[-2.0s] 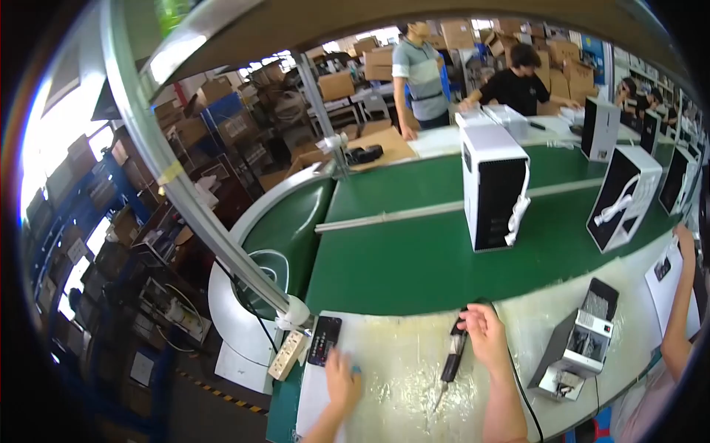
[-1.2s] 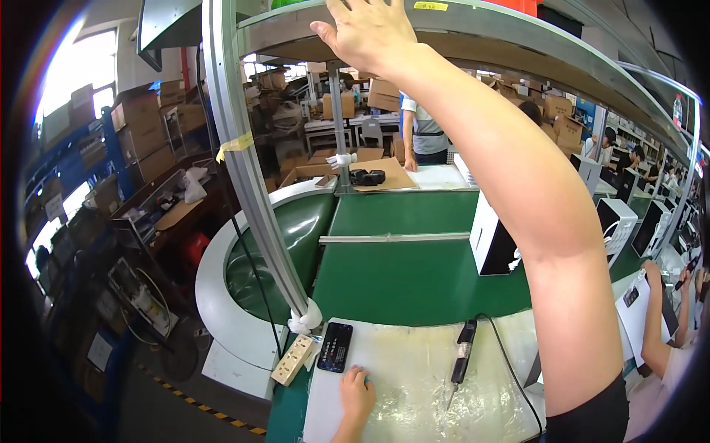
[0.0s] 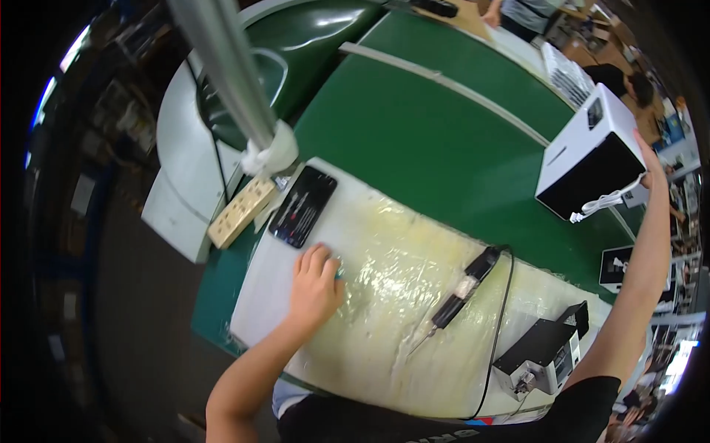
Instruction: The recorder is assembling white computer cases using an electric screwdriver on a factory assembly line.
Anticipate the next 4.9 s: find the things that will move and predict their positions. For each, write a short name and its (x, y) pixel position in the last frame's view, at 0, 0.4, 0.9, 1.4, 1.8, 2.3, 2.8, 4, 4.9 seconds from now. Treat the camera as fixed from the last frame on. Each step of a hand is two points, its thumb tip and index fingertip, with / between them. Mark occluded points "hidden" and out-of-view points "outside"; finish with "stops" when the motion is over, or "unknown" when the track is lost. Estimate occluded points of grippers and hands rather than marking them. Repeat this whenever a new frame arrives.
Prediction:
white computer case with black grilles: (590, 157) (584, 131) (528, 150) (398, 266) (315, 288) (282, 304) (302, 311) (321, 327) (333, 316)
black electric screwdriver: (465, 288) (465, 288) (465, 288) (465, 288) (465, 288) (465, 288) (501, 301) (568, 421) outside
left hand: (334, 278)/(335, 265) (348, 269)/(347, 258) (349, 268)/(348, 261) (171, 319)/(262, 229) (182, 270)/(198, 238) (158, 283)/(181, 270) (160, 310)/(186, 293) (425, 404)/(461, 380) (436, 404)/(460, 374)
right hand: (633, 129)/(620, 138) (611, 102)/(602, 105) (635, 103)/(605, 104) (475, 384)/(473, 347) (279, 408)/(264, 403) (448, 413)/(439, 413) (506, 287)/(515, 276) (578, 415)/(591, 411) unknown

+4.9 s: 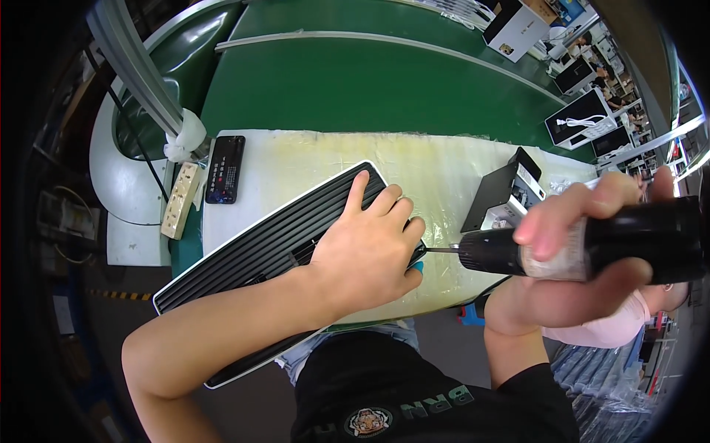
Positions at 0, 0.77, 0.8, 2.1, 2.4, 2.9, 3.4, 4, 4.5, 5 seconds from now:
white computer case with black grilles: (283, 249) (312, 252) (308, 257) (275, 285) (280, 282) (289, 275) (296, 267) (255, 306) (208, 311) (195, 315)
black electric screwdriver: (577, 244) (608, 246) (601, 244) outside outside (622, 287) (566, 235) (449, 408) hidden hidden
left hand: (407, 270)/(409, 226) (304, 330)/(318, 269) (288, 339)/(296, 278) (317, 342)/(290, 293) unknown
right hand: (660, 329)/(680, 198) (628, 237)/(634, 221) (620, 229)/(628, 220) unknown

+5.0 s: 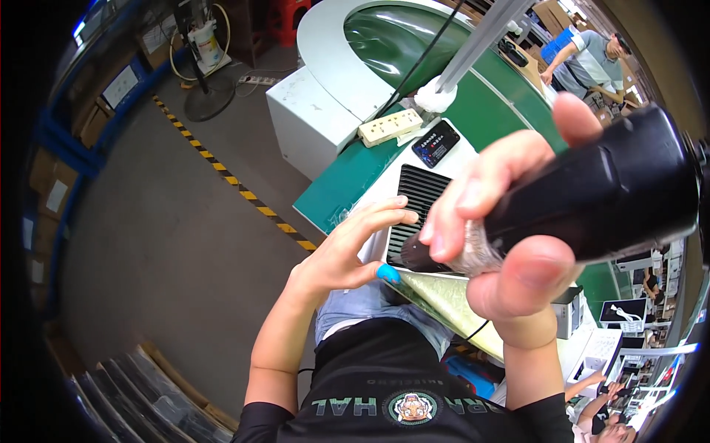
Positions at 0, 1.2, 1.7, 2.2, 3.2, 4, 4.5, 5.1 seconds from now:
white computer case with black grilles: (419, 205) (431, 236) (473, 279) (493, 269) (483, 286) (485, 285) (491, 278) (485, 279)
black electric screwdriver: (549, 205) (527, 325) (546, 342) (595, 353) (642, 298) (639, 305) (592, 335) (641, 268)
left hand: (400, 275)/(407, 219) (255, 193)/(274, 201) (376, 181)/(376, 183) (500, 161)/(493, 162) (556, 285)/(559, 277) (556, 287)/(560, 278) (550, 270)/(551, 259) (521, 248)/(533, 243)
right hand: (552, 263)/(550, 68) (536, 331)/(516, 312) (555, 348)/(538, 328) (608, 358)/(612, 346) (663, 305)/(661, 283) (656, 318)/(659, 296) (600, 336)/(606, 333) (673, 291)/(674, 248)

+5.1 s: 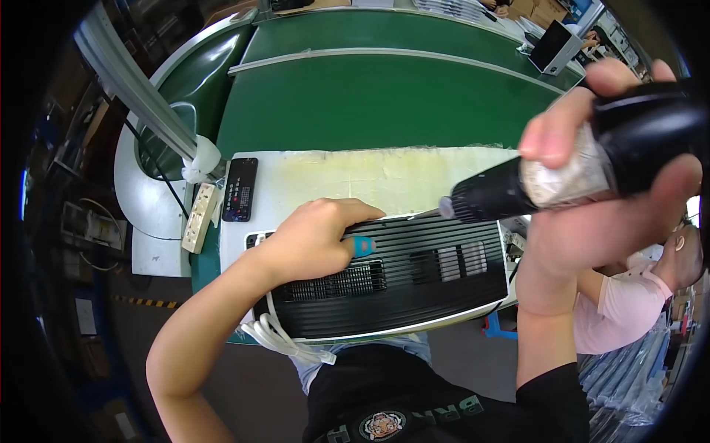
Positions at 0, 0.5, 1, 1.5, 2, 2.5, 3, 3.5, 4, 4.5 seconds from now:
white computer case with black grilles: (383, 275) (385, 275) (391, 271) (366, 266) (380, 269) (367, 289) (363, 291) (366, 285) (375, 264) (377, 266)
black electric screwdriver: (582, 164) (472, 123) (508, 132) (587, 237) (611, 278) (249, 205) (152, 194) (147, 194) (612, 264) (569, 251)
left hand: (359, 246)/(379, 217) (364, 243)/(378, 219) (351, 243)/(360, 218) (229, 252)/(243, 220) (257, 281)/(260, 244) (272, 281)/(276, 247) (276, 280)/(279, 246) (268, 277)/(274, 244) (247, 270)/(255, 243) (251, 277)/(258, 245)

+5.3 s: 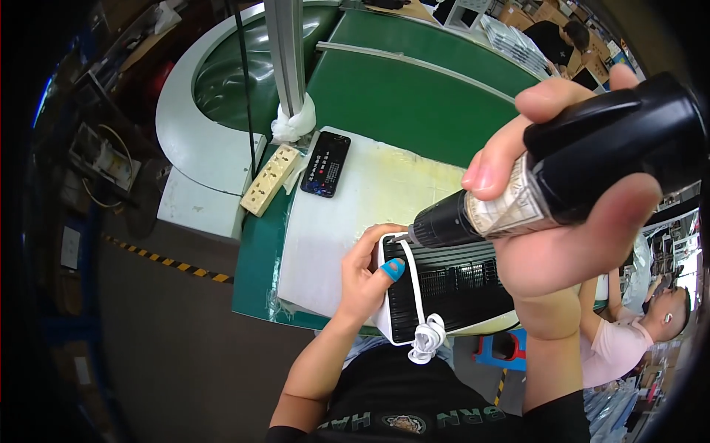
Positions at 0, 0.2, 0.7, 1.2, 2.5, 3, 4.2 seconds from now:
white computer case with black grilles: (449, 286) (445, 288) (452, 285) (466, 279) (529, 99) (523, 111) (523, 111)
black electric screwdriver: (555, 177) (522, 163) (522, 140) (625, 300) (603, 276) (599, 251) (482, 211)
left hand: (404, 262)/(401, 229) (404, 264)/(400, 230) (400, 263)/(394, 230) (359, 232)/(367, 243) (513, 62)/(540, 58) (456, 152)/(461, 141) (383, 155)/(381, 149)
right hand: (691, 217)/(585, 44) (614, 201)/(529, 39) (620, 170)/(542, 35) (666, 279)/(666, 249) (624, 273)/(633, 253) (618, 248)/(616, 216) (417, 313)/(389, 267)

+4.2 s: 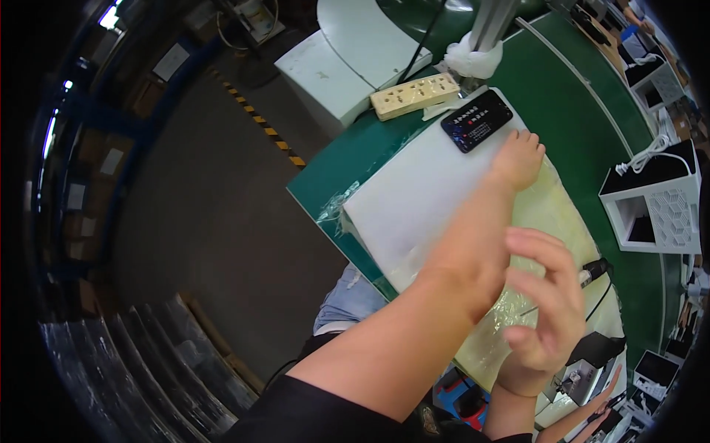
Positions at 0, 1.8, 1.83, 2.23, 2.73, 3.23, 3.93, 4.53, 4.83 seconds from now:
right hand: (500, 341)/(508, 269) (441, 426)/(427, 336) (438, 425)/(423, 337) outside/(427, 352) (389, 395)/(427, 338) (401, 381)/(447, 324) (467, 352)/(468, 287) (485, 440)/(440, 334) (449, 422)/(420, 312)

